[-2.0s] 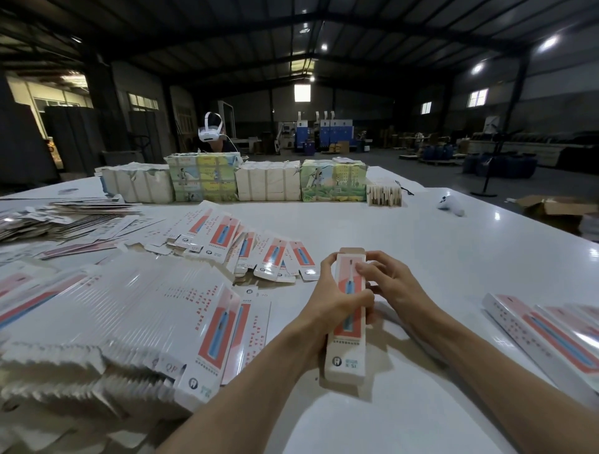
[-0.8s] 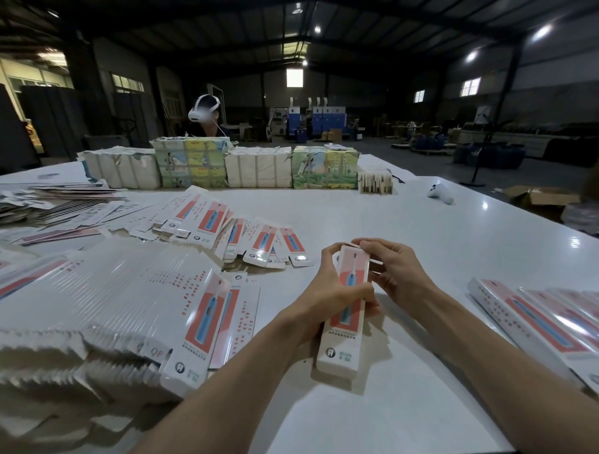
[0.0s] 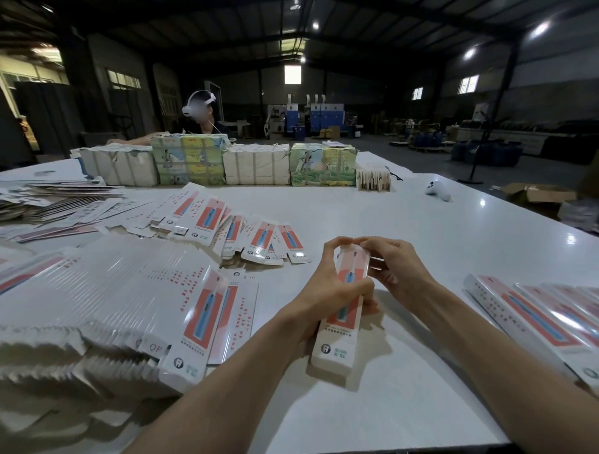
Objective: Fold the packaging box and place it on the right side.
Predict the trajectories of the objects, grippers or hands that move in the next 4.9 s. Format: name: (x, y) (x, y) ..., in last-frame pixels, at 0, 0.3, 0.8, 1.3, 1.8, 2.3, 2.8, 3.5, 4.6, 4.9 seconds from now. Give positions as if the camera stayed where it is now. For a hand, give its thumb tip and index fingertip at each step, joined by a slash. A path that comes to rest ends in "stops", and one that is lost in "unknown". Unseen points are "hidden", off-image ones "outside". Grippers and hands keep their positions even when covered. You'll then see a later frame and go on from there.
white and pink toothbrush box: (343, 307) (338, 301) (337, 301) (342, 285) (394, 273) (525, 329) (533, 322) stops
white and pink toothbrush box: hidden hidden hidden hidden hidden hidden hidden (196, 321) (343, 240) (358, 284)
left hand: (373, 287)/(353, 240) (367, 274)/(340, 234) (363, 279)/(330, 242) (320, 236)/(332, 246) (349, 264)/(363, 272) (363, 295)/(376, 297) (360, 278)/(366, 283) (236, 298)/(189, 242) (356, 203)/(359, 200) (360, 252)/(372, 265)
right hand: (364, 245)/(351, 247) (353, 246)/(344, 240) (349, 248)/(343, 245) (330, 252)/(325, 258) (369, 272)/(380, 248) (486, 304)/(491, 281) (375, 255)/(378, 256) (372, 270)/(367, 274) (377, 260)/(365, 263) (405, 230)/(400, 220)

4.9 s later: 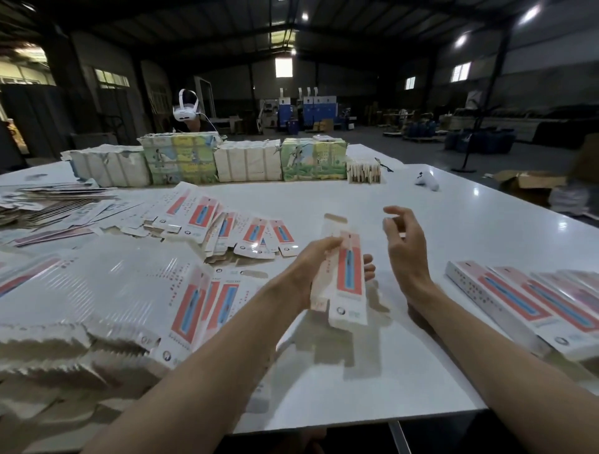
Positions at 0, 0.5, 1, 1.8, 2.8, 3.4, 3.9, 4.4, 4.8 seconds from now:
white and pink toothbrush box: (344, 272) (340, 285) (336, 281) (331, 278) (338, 293) (339, 295) (334, 293) (329, 292) (337, 281)
left hand: (345, 242)/(358, 254) (322, 237)/(348, 259) (339, 232)/(361, 267) (314, 230)/(320, 220) (366, 277)/(343, 239) (365, 280)/(338, 234) (361, 274)/(336, 232) (357, 272)/(329, 233) (333, 242)/(332, 249)
right hand: (389, 219)/(383, 211) (352, 236)/(346, 224) (355, 220)/(346, 230) (340, 234)/(341, 220) (359, 235)/(348, 235) (359, 236)/(350, 238) (352, 235)/(341, 233) (345, 241)/(342, 238) (346, 236)/(342, 227)

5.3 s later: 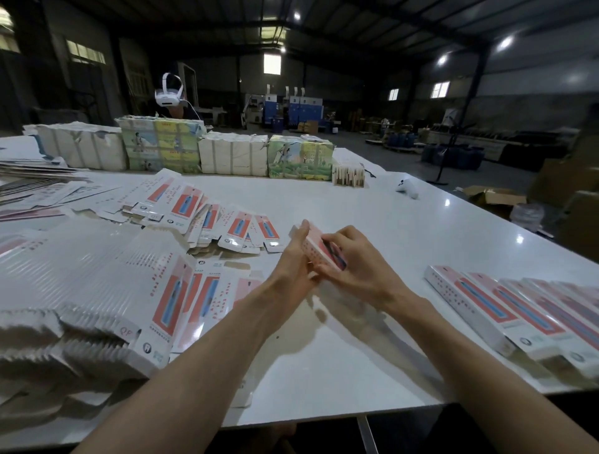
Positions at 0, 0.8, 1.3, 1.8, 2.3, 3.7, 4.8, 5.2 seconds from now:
white and pink toothbrush box: (328, 258) (471, 314) (473, 306) stops
white and pink toothbrush box: (241, 296) (241, 296) (241, 296) (258, 331) (292, 260) (313, 273) (317, 277) (318, 282)
left hand: (310, 222)/(333, 240) (337, 281)/(348, 287) (335, 255)/(334, 256) (271, 303)/(238, 301) (299, 245)/(289, 241) (311, 235)/(324, 260) (342, 257)/(311, 222) (348, 268)/(325, 231)
right hand: (315, 265)/(323, 236) (433, 286)/(441, 269) (346, 251)/(337, 250) (346, 251)/(335, 250) (347, 251)/(336, 250) (324, 223)/(321, 219) (325, 234)/(322, 228) (340, 233)/(334, 228)

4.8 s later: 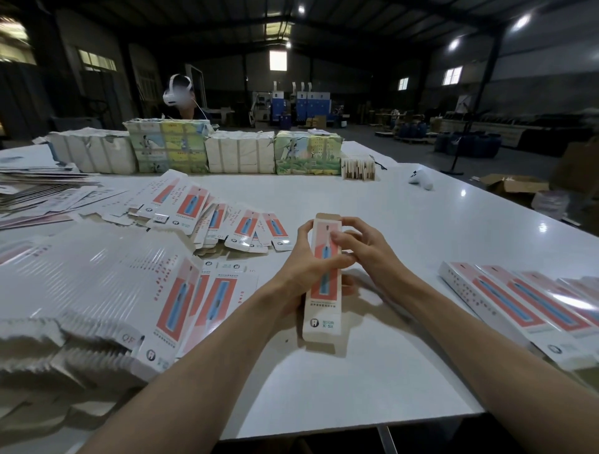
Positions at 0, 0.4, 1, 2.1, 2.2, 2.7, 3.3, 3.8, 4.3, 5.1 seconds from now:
white and pink toothbrush box: (325, 277) (328, 282) (330, 286) (329, 277) (330, 274) (326, 260) (461, 297) (500, 300) stops
left hand: (352, 254)/(319, 219) (359, 266)/(333, 227) (363, 271)/(332, 222) (348, 243)/(323, 232) (330, 229)/(327, 239) (317, 214)/(326, 232) (341, 277)/(354, 280) (341, 277)/(355, 280) (330, 257)/(340, 261) (174, 271)/(153, 241)
right hand: (334, 230)/(331, 224) (350, 229)/(343, 224) (351, 225)/(346, 228) (340, 225)/(336, 217) (341, 226)/(337, 218) (310, 260)/(320, 236) (434, 287)/(447, 270) (415, 257)/(426, 246) (352, 251)/(346, 250) (354, 253)/(344, 255)

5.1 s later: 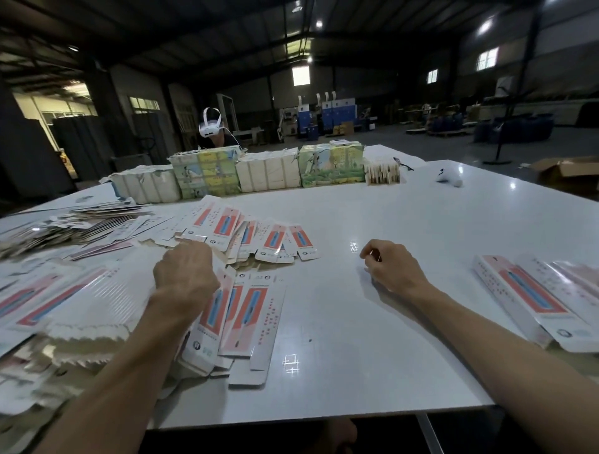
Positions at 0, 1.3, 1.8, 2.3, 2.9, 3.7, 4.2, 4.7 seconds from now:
white and pink toothbrush box: (201, 304) (353, 256) (351, 281) (348, 279) (349, 277) (360, 275) (348, 279) (354, 288)
left hand: (213, 283)/(194, 258) (341, 233)/(357, 242) (329, 238)/(354, 260) (342, 234)/(364, 261) (332, 234)/(336, 221) (381, 265)/(337, 221) (370, 269)/(337, 223) (378, 275)/(355, 231)
right hand: (374, 257)/(364, 260) (386, 237)/(376, 236) (360, 240)/(357, 238) (359, 231)/(355, 223) (353, 230)/(359, 222) (359, 225)/(356, 210) (355, 234)/(349, 225) (375, 230)/(364, 230)

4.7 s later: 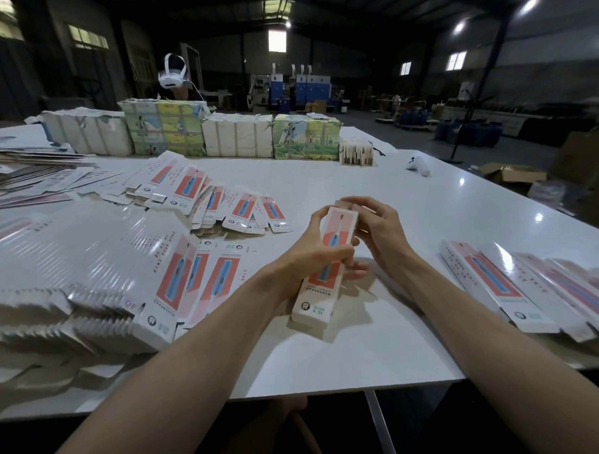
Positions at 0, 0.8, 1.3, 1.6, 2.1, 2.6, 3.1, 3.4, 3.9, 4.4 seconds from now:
white and pink toothbrush box: (328, 265) (328, 267) (326, 263) (326, 261) (325, 262) (327, 267) (327, 267) (322, 259) (329, 258) (333, 247)
left hand: (354, 253)/(334, 206) (356, 259)/(336, 200) (352, 255)/(328, 202) (353, 254)/(327, 200) (352, 256)/(330, 203) (354, 258)/(330, 208) (354, 259)/(332, 212) (349, 247)/(319, 202) (349, 242)/(308, 210) (315, 203)/(323, 222)
right hand: (355, 207)/(343, 206) (354, 210)/(341, 209) (347, 212)/(338, 211) (347, 210)/(339, 208) (348, 211)/(340, 210) (345, 212)/(338, 212) (343, 210)/(337, 212) (346, 207)/(336, 206) (342, 215)/(335, 202) (311, 254)/(331, 237)

